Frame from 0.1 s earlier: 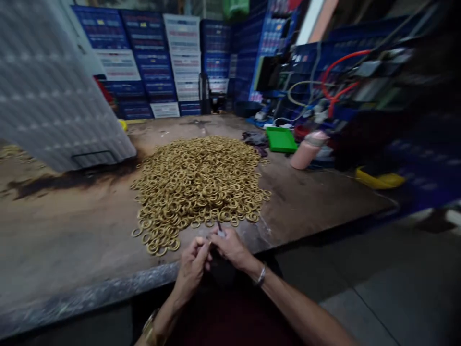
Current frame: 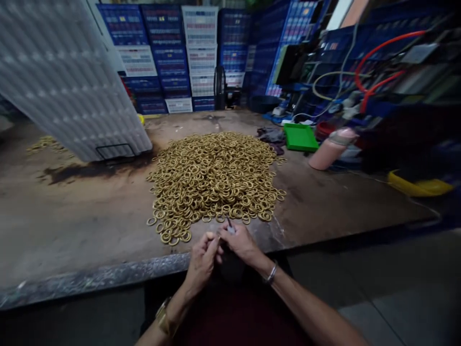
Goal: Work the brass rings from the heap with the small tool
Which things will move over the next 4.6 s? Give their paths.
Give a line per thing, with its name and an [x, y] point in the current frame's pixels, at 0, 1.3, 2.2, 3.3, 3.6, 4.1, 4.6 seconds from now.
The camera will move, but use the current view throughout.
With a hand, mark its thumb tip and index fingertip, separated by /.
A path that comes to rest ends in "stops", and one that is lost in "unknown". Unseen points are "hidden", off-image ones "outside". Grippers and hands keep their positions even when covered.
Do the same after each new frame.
small dark-tipped hand tool: [230, 227] [221, 235] [220, 219] [224, 227] [223, 226] [218, 239] [221, 229]
brass ring: [219, 236] [216, 245] [203, 249] hidden hidden hidden hidden
left hand: [221, 237]/[221, 245] [214, 244]/[218, 253] [206, 234]/[207, 237] [211, 238]/[212, 243] [210, 235]/[213, 246] [211, 234]/[211, 244] [207, 237]/[210, 243]
right hand: [220, 231]/[222, 234] [228, 239]/[221, 238] [222, 224]/[219, 220] [214, 230]/[216, 237] [214, 230]/[215, 235] [219, 242]/[217, 247] unknown

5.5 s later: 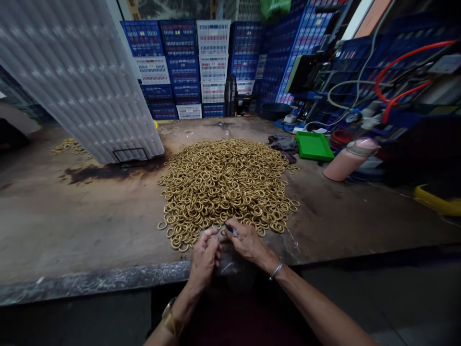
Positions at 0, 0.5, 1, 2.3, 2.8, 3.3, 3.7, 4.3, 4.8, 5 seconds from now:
small dark-tipped hand tool: [232, 230] [232, 233] [225, 245] [228, 217] [228, 231] [226, 227] [230, 223] [221, 238] [226, 214] [224, 208]
brass ring: [223, 233] [220, 239] [218, 242] hidden hidden hidden hidden hidden hidden hidden
left hand: [219, 236]/[219, 234] [221, 239]/[221, 248] [217, 240]/[220, 249] [209, 237]/[211, 246] [215, 234]/[216, 232] [216, 235]/[218, 237] [216, 233]/[217, 239] [215, 231]/[215, 242] [210, 237]/[211, 243] [207, 237]/[209, 240]
right hand: [229, 232]/[225, 228] [222, 235]/[223, 239] [225, 247]/[223, 251] [227, 220]/[224, 218] [217, 232]/[218, 240] [215, 229]/[219, 236] [219, 225]/[219, 233] [224, 240]/[219, 241] [230, 219]/[224, 208] [229, 211]/[224, 204]

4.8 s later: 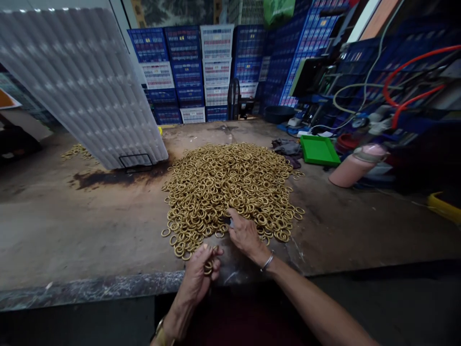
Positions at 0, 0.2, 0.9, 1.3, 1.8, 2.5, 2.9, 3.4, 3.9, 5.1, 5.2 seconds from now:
small dark-tipped hand tool: [229, 221] [227, 215] [230, 233] [230, 231] [227, 238] [227, 236] [224, 248] [230, 233] [231, 223] [229, 236] [229, 237]
brass ring: hidden hidden [216, 237] [218, 244] [216, 245] [216, 248] [215, 247] [216, 250] hidden hidden hidden
left hand: [213, 246]/[213, 252] [210, 247]/[212, 249] [214, 238]/[214, 236] [216, 251]/[218, 241] [218, 252]/[219, 249] [216, 250]/[217, 254] [215, 247]/[215, 250] [216, 251]/[215, 256] [209, 251]/[213, 250] [218, 248]/[220, 252] [218, 247]/[219, 257]
right hand: [233, 226]/[227, 215] [232, 218]/[227, 211] [218, 238]/[219, 242] [218, 238]/[221, 247] [216, 242]/[221, 251] [217, 239]/[221, 249] [223, 249]/[222, 255] [233, 238]/[229, 235] [235, 229]/[231, 225] [218, 241]/[223, 245] [218, 242]/[223, 247]

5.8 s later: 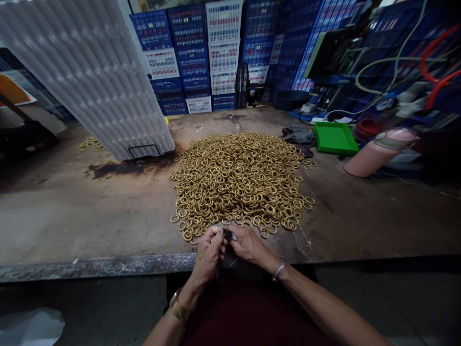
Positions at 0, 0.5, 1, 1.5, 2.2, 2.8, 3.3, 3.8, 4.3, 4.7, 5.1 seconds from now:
small dark-tipped hand tool: [230, 235] [234, 223] [229, 213] [237, 221] [236, 224] [230, 235] [228, 218] [233, 217] [239, 221] stops
bunch of brass rings: hidden [219, 259] [213, 250] hidden hidden hidden [209, 254] [206, 249] hidden hidden hidden
left hand: [222, 231]/[224, 238] [224, 236]/[226, 241] [215, 233]/[218, 235] [220, 228]/[220, 226] [224, 232]/[226, 238] [224, 232]/[224, 241] [212, 233]/[215, 239] [210, 231]/[210, 235] [220, 226]/[224, 228] [226, 229]/[227, 233] [226, 227]/[229, 235]
right hand: [232, 237]/[228, 241] [237, 228]/[233, 225] [230, 219]/[232, 214] [232, 223]/[230, 221] [226, 225]/[227, 230] [232, 237]/[227, 236] [227, 221]/[225, 215] [226, 219]/[226, 221] [226, 223]/[227, 226] [225, 224]/[227, 229] [226, 222]/[229, 230]

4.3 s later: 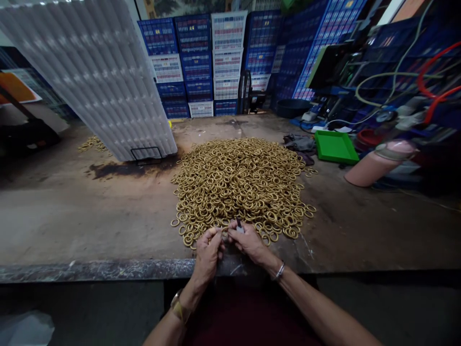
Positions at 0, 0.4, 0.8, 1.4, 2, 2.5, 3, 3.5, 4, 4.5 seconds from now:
small dark-tipped hand tool: [240, 227] [238, 228] [239, 226] [231, 238] [226, 231] [224, 223] [236, 228] [242, 247] [240, 242] [235, 252]
brass ring: [225, 235] [225, 232] [227, 233] [225, 233] [234, 249] hidden hidden hidden hidden hidden
left hand: [222, 232]/[225, 233] [227, 235]/[228, 239] [227, 233]/[230, 241] [225, 232]/[226, 238] [232, 249]/[230, 259] [212, 286]/[213, 297] unknown
right hand: [228, 229]/[228, 231] [226, 230]/[228, 235] [228, 227]/[230, 236] [232, 241]/[229, 245] [231, 237]/[226, 236] [229, 228]/[226, 225] [230, 229]/[228, 230] [232, 250]/[231, 254] [232, 247]/[233, 252] [236, 255]/[232, 260]

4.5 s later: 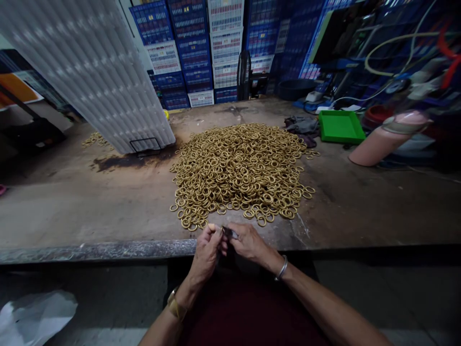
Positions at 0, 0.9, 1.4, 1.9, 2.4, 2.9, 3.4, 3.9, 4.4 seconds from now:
small dark-tipped hand tool: [230, 233] [221, 208] [231, 207] [241, 212] [237, 218] [230, 231] [228, 215] [224, 210] [231, 222]
brass ring: [222, 231] [216, 238] [216, 242] hidden hidden hidden hidden hidden hidden
brass ring: hidden hidden hidden [228, 225] [225, 226] [221, 227] [227, 234] [212, 241] hidden
left hand: [221, 230]/[221, 234] [219, 236]/[218, 238] [214, 225]/[213, 234] [223, 226]/[224, 220] [226, 228]/[227, 234] [225, 227]/[225, 231] [225, 233]/[225, 240] [212, 226]/[217, 230] [218, 224]/[220, 229]
right hand: [231, 235]/[228, 239] [225, 213]/[224, 208] [228, 208]/[227, 211] [231, 221]/[230, 217] [225, 223]/[229, 226] [232, 232]/[229, 236] [233, 222]/[228, 218] [223, 213]/[223, 209] [223, 223]/[224, 224]

